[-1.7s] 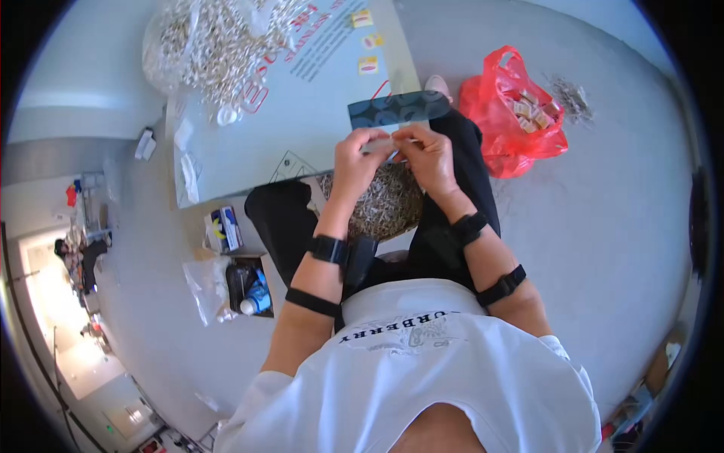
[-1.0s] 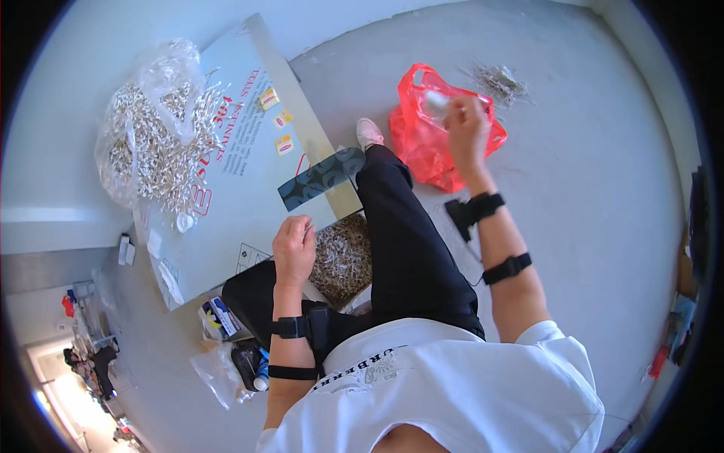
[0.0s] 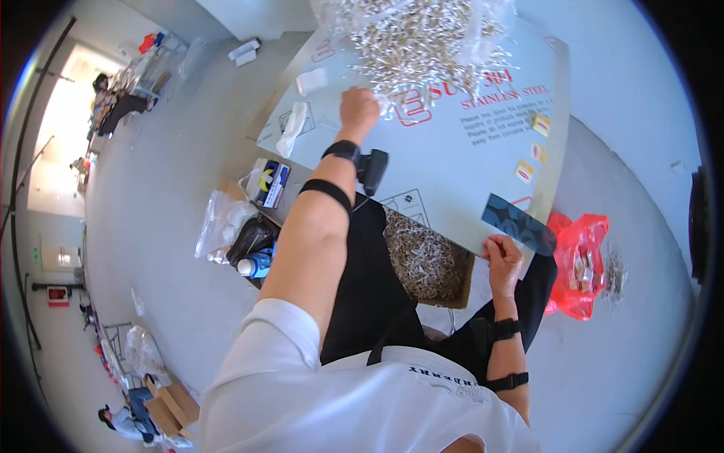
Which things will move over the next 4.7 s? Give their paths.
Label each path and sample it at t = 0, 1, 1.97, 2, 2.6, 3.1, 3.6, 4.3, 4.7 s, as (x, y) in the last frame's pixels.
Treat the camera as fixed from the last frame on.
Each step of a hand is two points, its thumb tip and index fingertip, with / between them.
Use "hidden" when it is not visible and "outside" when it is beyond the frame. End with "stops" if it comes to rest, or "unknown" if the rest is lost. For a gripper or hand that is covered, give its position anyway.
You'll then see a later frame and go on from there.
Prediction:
small empty clear plastic bag: hidden hidden (486, 262) (489, 261) (503, 262) (478, 271) (476, 277) (490, 248) (552, 269)
left hand: (375, 102)/(370, 100) (334, 124)/(329, 128) (479, 260)/(477, 263) (482, 263)/(480, 268) (493, 253)/(488, 260) (475, 259)/(467, 260) (480, 272)/(469, 275) (461, 242)/(466, 241) (529, 248)/(536, 246)
right hand: (489, 241)/(487, 240) (497, 240)/(496, 238) (508, 242)/(501, 236) (511, 243)/(504, 236) (529, 258)/(528, 255) (481, 256)/(478, 264) (481, 262)/(479, 272) (476, 260)/(470, 277) (522, 263)/(519, 267)

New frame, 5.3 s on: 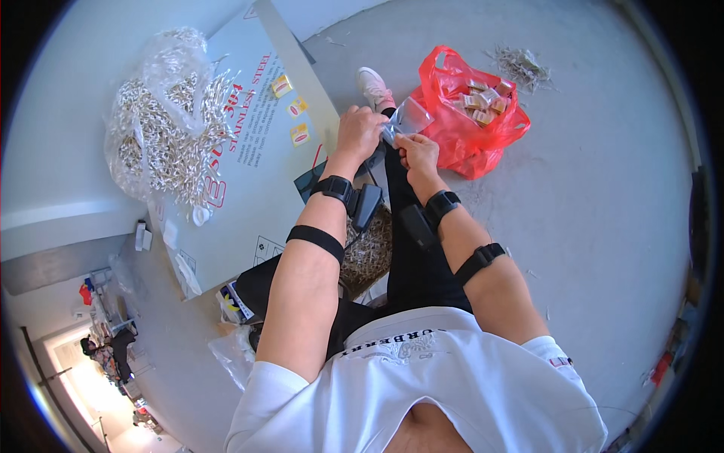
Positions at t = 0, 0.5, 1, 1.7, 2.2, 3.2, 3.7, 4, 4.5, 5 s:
small empty clear plastic bag: (408, 120) (398, 131) (379, 148) (380, 145) (367, 154) stops
dark patterned flat strip: (319, 178) (344, 172) (343, 169) (347, 163) (338, 168) stops
left hand: (380, 126)/(386, 119) (368, 136)/(377, 130) (355, 145)/(356, 142) (327, 169)/(328, 160) (280, 209)/(272, 201) (216, 195)/(214, 194) (261, 237)/(260, 238) (302, 256)/(301, 253) (191, 188)/(189, 186) (192, 156)/(185, 150)
right hand: (395, 134)/(396, 139) (384, 148)/(385, 151) (366, 168)/(371, 172) (371, 161)/(387, 169) (332, 193)/(339, 194) (297, 163)/(299, 157) stops

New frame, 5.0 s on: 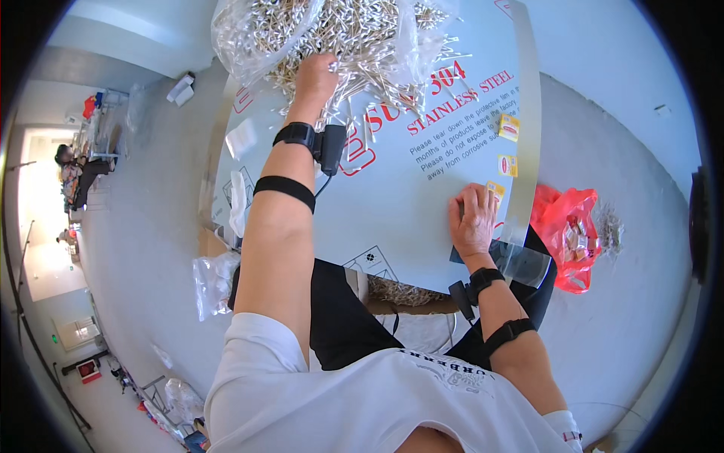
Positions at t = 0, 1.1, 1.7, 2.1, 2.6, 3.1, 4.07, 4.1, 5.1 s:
left hand: (340, 76)/(337, 63) (370, 91)/(353, 83) (356, 98)/(357, 89) (357, 210)/(353, 205) (384, 127)/(379, 103) (373, 140)/(371, 124) (377, 164)/(388, 143) (375, 160)/(386, 139) (418, 184)/(415, 181)
right hand: (456, 200)/(464, 199) (456, 201)/(465, 201) (453, 198)/(462, 198) (453, 199)/(462, 199) (455, 199)/(464, 200) (455, 198)/(462, 198) (457, 200)/(464, 199) (457, 200)/(464, 199) (440, 228)/(443, 224)

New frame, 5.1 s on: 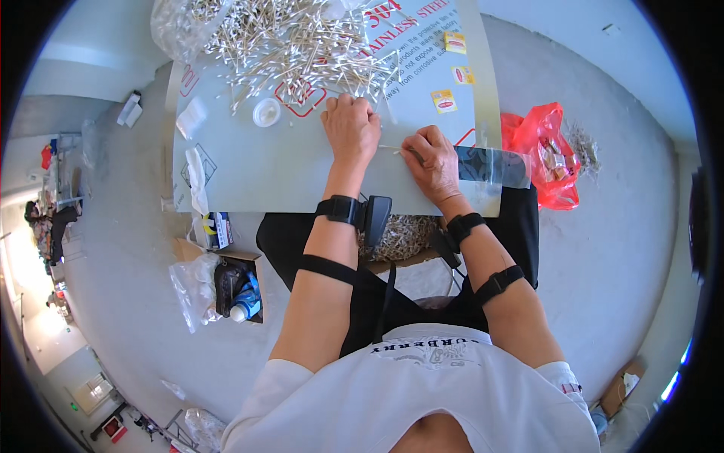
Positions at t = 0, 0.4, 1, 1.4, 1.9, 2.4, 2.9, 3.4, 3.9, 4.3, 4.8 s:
left hand: (373, 117)/(369, 115) (363, 146)/(360, 144) (351, 131)/(349, 119) (394, 101)/(401, 99) (387, 153)/(385, 149) (324, 88)/(329, 67) (311, 88)/(310, 84) (346, 152)/(345, 150) (354, 94)/(340, 92) (340, 82)/(336, 88) (336, 102)/(334, 108)
right hand: (407, 153)/(409, 148) (416, 151)/(418, 136) (413, 153)/(413, 139) (412, 154)/(419, 144) (412, 158)/(410, 137) (411, 160)/(410, 153) stops

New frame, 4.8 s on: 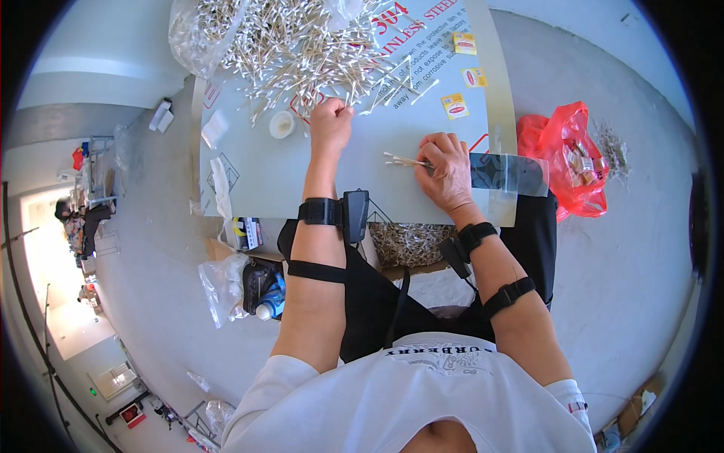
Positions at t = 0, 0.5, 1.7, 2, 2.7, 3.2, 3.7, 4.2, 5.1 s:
left hand: (353, 110)/(351, 116) (378, 120)/(373, 123) (381, 130)/(370, 119) (381, 124)/(378, 123) (397, 89)/(394, 87) (420, 100)/(418, 100) (381, 123)/(380, 115) (398, 148)/(402, 139) (352, 101)/(355, 98)

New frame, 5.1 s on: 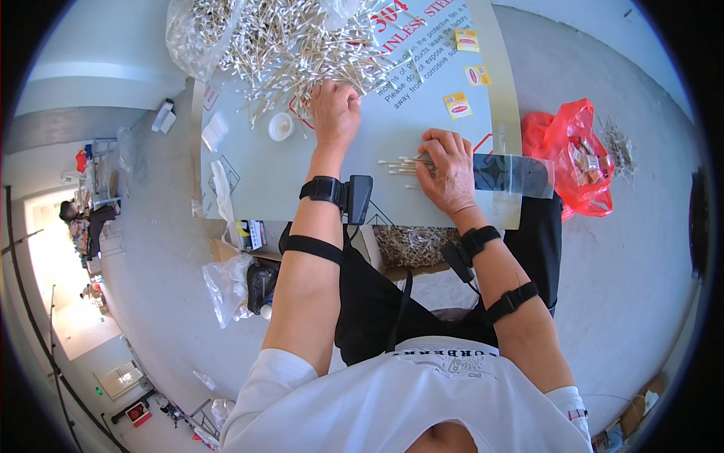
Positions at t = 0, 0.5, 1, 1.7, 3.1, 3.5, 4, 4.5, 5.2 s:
small bunch of cotton swabs: (407, 166) (405, 166) (407, 166) (408, 166) (447, 142) (449, 155) (452, 160) (463, 160) (454, 162)
left hand: (352, 101)/(354, 97) (348, 124)/(345, 128) (382, 207)/(378, 204) (366, 120)/(359, 117) (433, 132)/(421, 109) (437, 131)/(437, 119) (430, 139)/(419, 115) (446, 167)/(447, 132) (433, 169)/(438, 158)

